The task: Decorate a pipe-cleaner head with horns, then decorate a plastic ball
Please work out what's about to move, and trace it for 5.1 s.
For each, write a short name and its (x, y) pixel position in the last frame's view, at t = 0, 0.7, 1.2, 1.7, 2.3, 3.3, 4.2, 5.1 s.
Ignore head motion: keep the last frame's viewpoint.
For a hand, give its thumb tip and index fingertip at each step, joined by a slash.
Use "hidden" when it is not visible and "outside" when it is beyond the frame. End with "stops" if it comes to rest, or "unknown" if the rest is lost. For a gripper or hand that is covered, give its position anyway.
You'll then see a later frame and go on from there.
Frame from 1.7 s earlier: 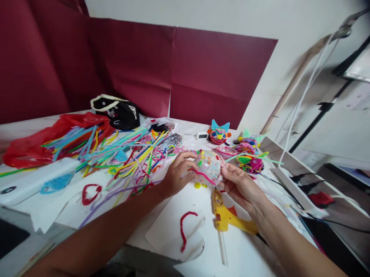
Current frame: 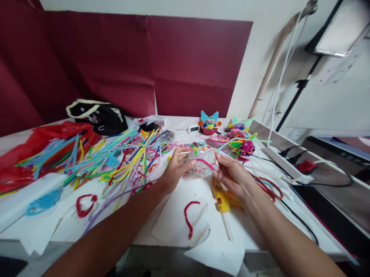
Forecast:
clear plastic ball with colorful flecks: (202, 162) (203, 163) (195, 158) (196, 158) (194, 156) (197, 159) (193, 160) (194, 161)
short pink pipe cleaner: (205, 162) (204, 163) (197, 152) (197, 153) (199, 159) (197, 172) (194, 172) (194, 174)
left hand: (196, 161)/(189, 152) (195, 160)/(197, 153) (185, 154)/(189, 151) (184, 154)/(189, 152) (191, 156)/(190, 152) (197, 163)/(190, 158) (198, 163)/(190, 160) (197, 165)/(189, 162)
right hand: (212, 157)/(212, 151) (214, 155)/(215, 160) (207, 161)/(208, 159) (208, 162)/(210, 164) (208, 161)/(211, 166) (203, 169)/(206, 174) (202, 172)/(200, 174) (201, 174)/(198, 178)

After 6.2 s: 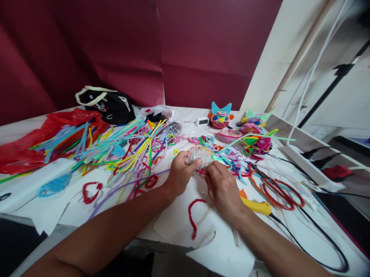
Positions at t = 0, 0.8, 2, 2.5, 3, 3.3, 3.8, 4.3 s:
clear plastic ball with colorful flecks: (200, 157) (199, 154) (200, 152) (195, 155) (198, 155) (191, 158) (194, 158) (195, 159)
left hand: (206, 160)/(195, 157) (204, 158)/(193, 155) (204, 159)/(194, 155) (197, 150)/(190, 151) (186, 147)/(193, 146) (185, 144)/(189, 145) (186, 143)/(192, 144) (184, 146)/(186, 144)
right hand: (206, 173)/(203, 178) (205, 171)/(201, 177) (201, 172)/(201, 175) (199, 179)/(196, 188) (209, 171)/(211, 179) (225, 160)/(226, 168) (217, 160)/(213, 164) (214, 165)/(212, 164)

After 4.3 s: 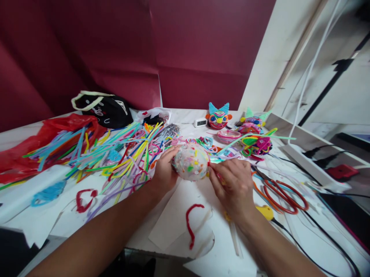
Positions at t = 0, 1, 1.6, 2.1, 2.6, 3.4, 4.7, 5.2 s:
clear plastic ball with colorful flecks: (191, 162) (191, 165) (199, 170) (201, 175) (207, 169) (211, 168) (220, 157) (217, 158)
left hand: (180, 149)/(182, 148) (182, 151)/(186, 155) (194, 164)/(198, 165) (191, 151)/(196, 159) (194, 154)/(193, 161) (190, 152)/(188, 166) (196, 163)/(197, 167) (194, 164)/(193, 167)
right hand: (211, 169)/(209, 167) (211, 173)/(209, 173) (209, 173)/(210, 181) (215, 163)/(212, 165) (224, 160)/(222, 158) (227, 160)/(224, 148) (234, 154)/(231, 142) (232, 159)/(229, 146)

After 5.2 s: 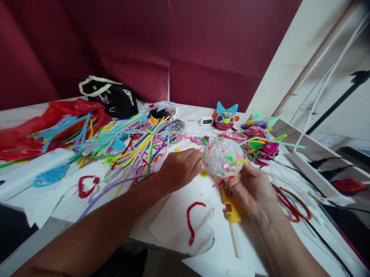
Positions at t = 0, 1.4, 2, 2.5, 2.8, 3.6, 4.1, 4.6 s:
clear plastic ball with colorful flecks: (223, 158) (225, 156) (221, 158) (229, 154) (228, 154) (205, 141) (201, 141) (188, 135)
short pink pipe cleaner: (220, 184) (220, 184) (220, 184) (220, 184) (220, 184) (220, 184) (220, 184) (198, 157)
left hand: (201, 162)/(199, 164) (204, 158)/(201, 159) (198, 161)/(194, 167) (192, 153)/(192, 158) (204, 164)/(204, 153) (199, 147)/(197, 147) (197, 146)/(192, 146) (187, 139)/(184, 140)
right hand: (239, 161)/(237, 147) (240, 159)/(239, 145) (237, 159)/(236, 145) (241, 159)/(241, 144) (240, 158)/(238, 144) (249, 204)/(233, 188) (234, 196)/(223, 184) (209, 161)/(206, 163)

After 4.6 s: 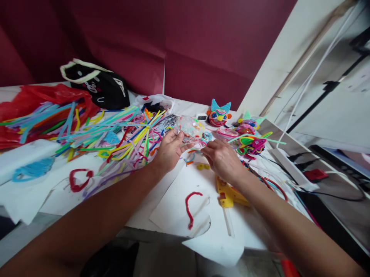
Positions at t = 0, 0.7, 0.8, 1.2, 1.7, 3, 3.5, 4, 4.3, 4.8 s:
clear plastic ball with colorful flecks: (187, 129) (176, 128) (179, 126) (177, 125) (183, 127) (199, 132) (206, 136) (209, 139) (210, 139) (210, 147)
curved red pipe cleaner: (187, 205) (184, 183) (184, 171) (194, 142) (188, 151) (188, 151) hidden hidden hidden hidden
yellow hot glue gun: (229, 195) (229, 195) (229, 195) (229, 195) (229, 195) (246, 191) (237, 176) (236, 177) (236, 176) (263, 163)
left hand: (186, 133)/(183, 134) (178, 129)/(174, 131) (177, 128)/(174, 130) (176, 126)/(172, 129) (183, 130)/(178, 133) (194, 139)/(189, 140) (203, 145)/(202, 143) (206, 149)/(208, 146) (207, 152)/(209, 148) (205, 144)/(204, 151)
right hand: (205, 155)/(202, 157) (187, 196)/(187, 201) (191, 182)/(187, 186) (205, 147)/(198, 150) (223, 148)/(220, 149) (243, 196)/(239, 186) (231, 182)/(226, 170) (231, 184)/(226, 175) (232, 184)/(227, 174) (241, 167)/(245, 160)

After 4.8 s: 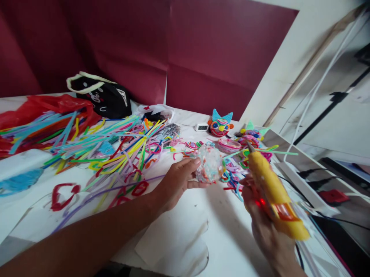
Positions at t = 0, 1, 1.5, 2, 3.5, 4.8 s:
clear plastic ball with colorful flecks: (209, 164) (227, 173) (225, 175) (234, 170) (228, 178) (208, 157)
yellow hot glue gun: (273, 192) (272, 180) (274, 181) (286, 182) (272, 188) (241, 210)
left hand: (203, 160)/(203, 167) (210, 172)/(199, 168) (204, 167)/(199, 169) (204, 169)/(200, 176) (208, 177)/(205, 183) (195, 152)/(201, 149)
right hand: (245, 189)/(250, 179) (250, 177)/(254, 166) (246, 183)/(253, 171) (259, 178)/(265, 170) (237, 194)/(252, 171) (221, 204)/(223, 197)

